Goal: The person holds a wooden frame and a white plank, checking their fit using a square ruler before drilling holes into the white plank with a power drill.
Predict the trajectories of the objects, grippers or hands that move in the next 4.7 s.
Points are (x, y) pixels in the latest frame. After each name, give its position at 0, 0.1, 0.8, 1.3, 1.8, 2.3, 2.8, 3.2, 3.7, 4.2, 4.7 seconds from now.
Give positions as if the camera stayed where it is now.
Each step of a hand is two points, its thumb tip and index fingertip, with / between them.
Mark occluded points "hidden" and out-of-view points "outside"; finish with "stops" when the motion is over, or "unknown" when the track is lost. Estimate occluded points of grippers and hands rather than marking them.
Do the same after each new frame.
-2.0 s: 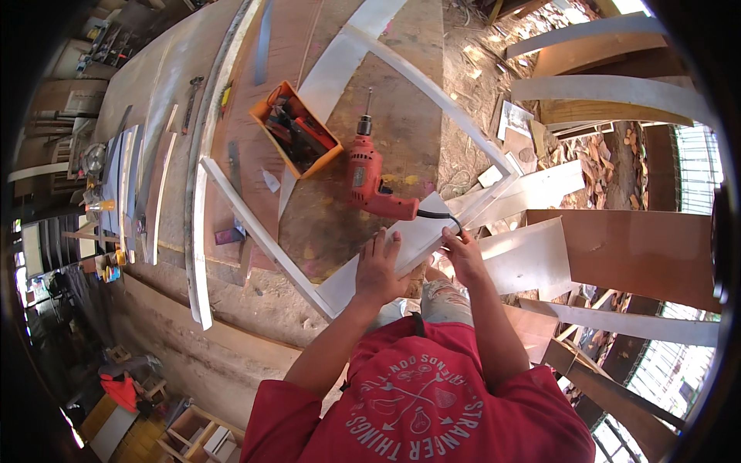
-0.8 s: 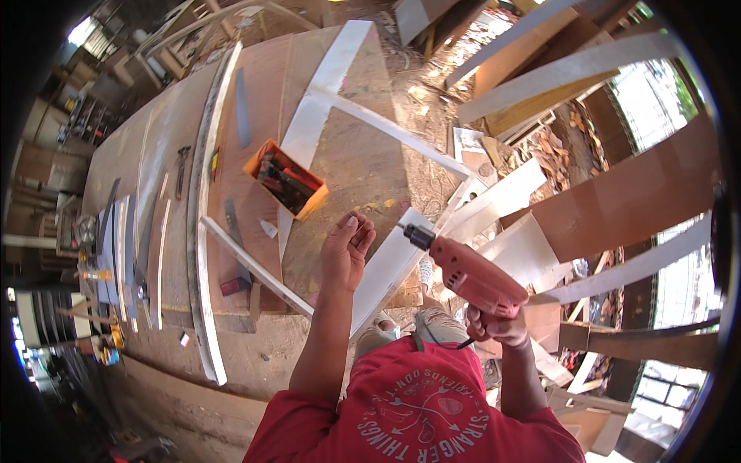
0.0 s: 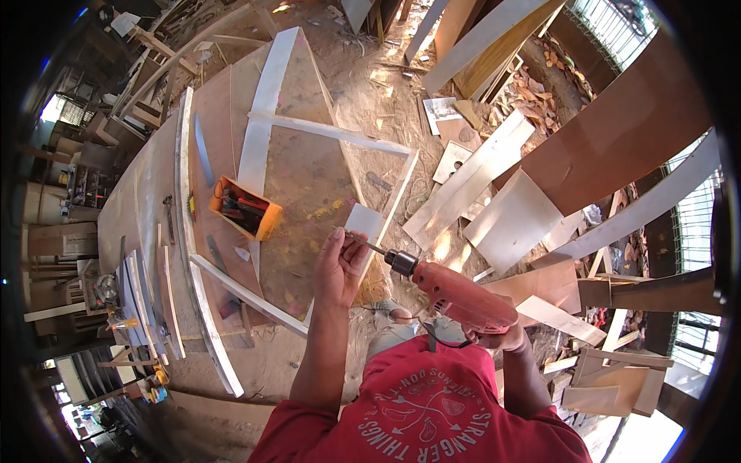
left hand: (333, 233)/(342, 231) (340, 235)/(349, 234) (384, 251)/(388, 250) (379, 250)/(386, 251) (380, 248)/(386, 250) (378, 248)/(384, 250) (373, 253)/(380, 240) (371, 252)/(380, 241) stops
right hand: (480, 343)/(465, 312) (483, 335)/(465, 301) (488, 313)/(466, 303) (476, 306)/(457, 296) (476, 303)/(458, 291) stops

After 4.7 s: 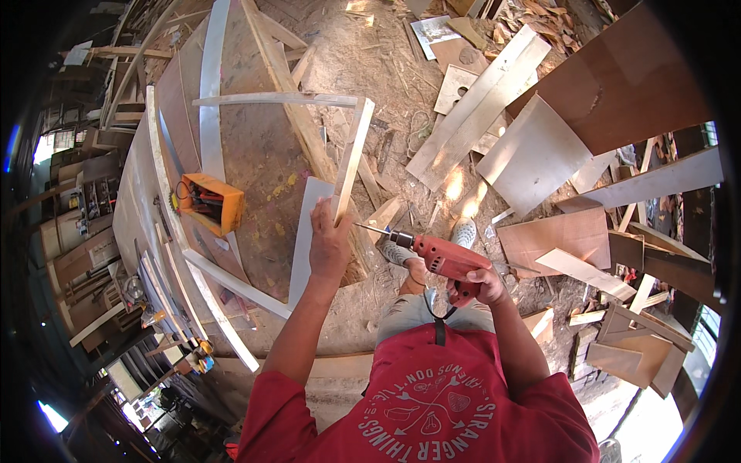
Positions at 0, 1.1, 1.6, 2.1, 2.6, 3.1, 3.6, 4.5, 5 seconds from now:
red power drill: (448, 260) (446, 262) (443, 259) (442, 259) (444, 263) (452, 261) (457, 262) (460, 257) (489, 261)
left hand: (344, 227)/(348, 218) (343, 228)/(348, 216) (341, 230)/(348, 214) (337, 230)/(296, 208) (340, 227)/(297, 206) (343, 224)/(300, 206) (346, 223)/(301, 205) (345, 222)/(308, 195) (358, 216)/(355, 214)
right hand: (472, 277)/(451, 260) (470, 277)/(451, 260) (468, 274)/(445, 261) (467, 275)/(443, 264) (468, 282)/(449, 266) (476, 276)/(451, 265) (479, 270)/(454, 269) (485, 268)/(458, 259) (512, 278)/(483, 269)

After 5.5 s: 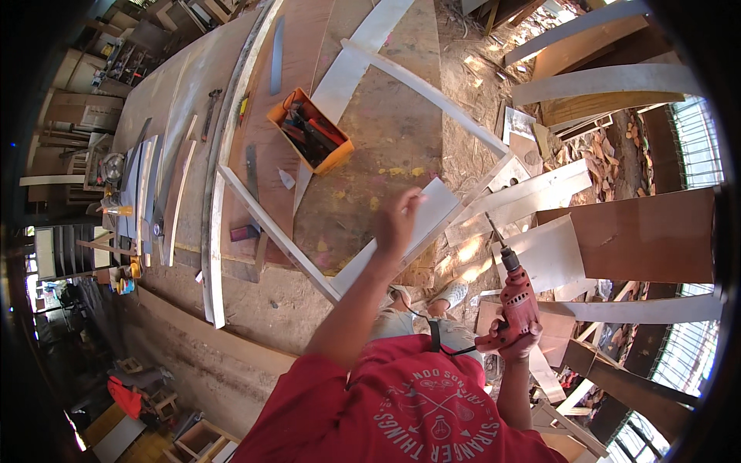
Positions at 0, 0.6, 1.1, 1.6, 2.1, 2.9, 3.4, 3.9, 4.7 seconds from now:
red power drill: (518, 301) (505, 302) (505, 317) (499, 323) (493, 319) (488, 305) (486, 305) stops
left hand: (424, 198)/(420, 193) (349, 223)/(344, 220) (361, 239)/(368, 234) (406, 244)/(409, 242) (440, 243)/(443, 245) (434, 233)/(436, 234) (426, 233)/(411, 192) stops
right hand: (534, 322)/(503, 315) (519, 323)/(489, 303) (527, 341)/(494, 305) (522, 352)/(497, 318) (507, 341)/(488, 321) (502, 327)/(484, 307) (498, 328)/(481, 310) stops

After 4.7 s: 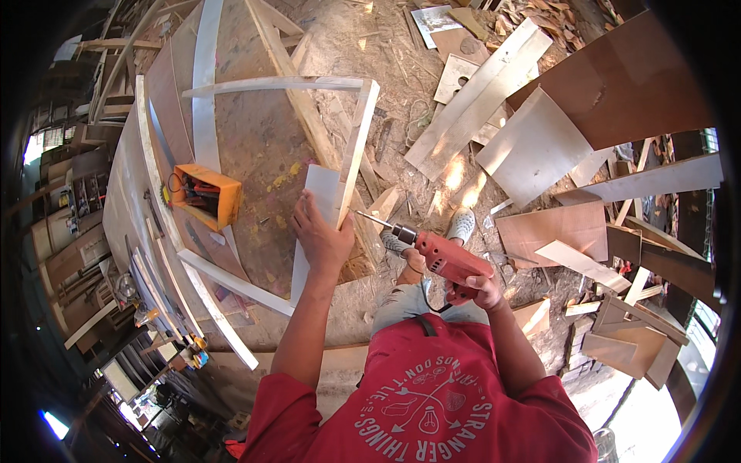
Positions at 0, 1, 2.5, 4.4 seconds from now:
short white plank: (321, 192) (315, 242) (317, 200) (317, 199)
left hand: (347, 216)/(307, 191) (343, 183)/(348, 158) (348, 233)/(318, 203) (348, 235)/(315, 205)
right hand: (472, 280)/(450, 263) (474, 293)/(454, 283) (465, 299)/(448, 259) (458, 291)/(450, 240)

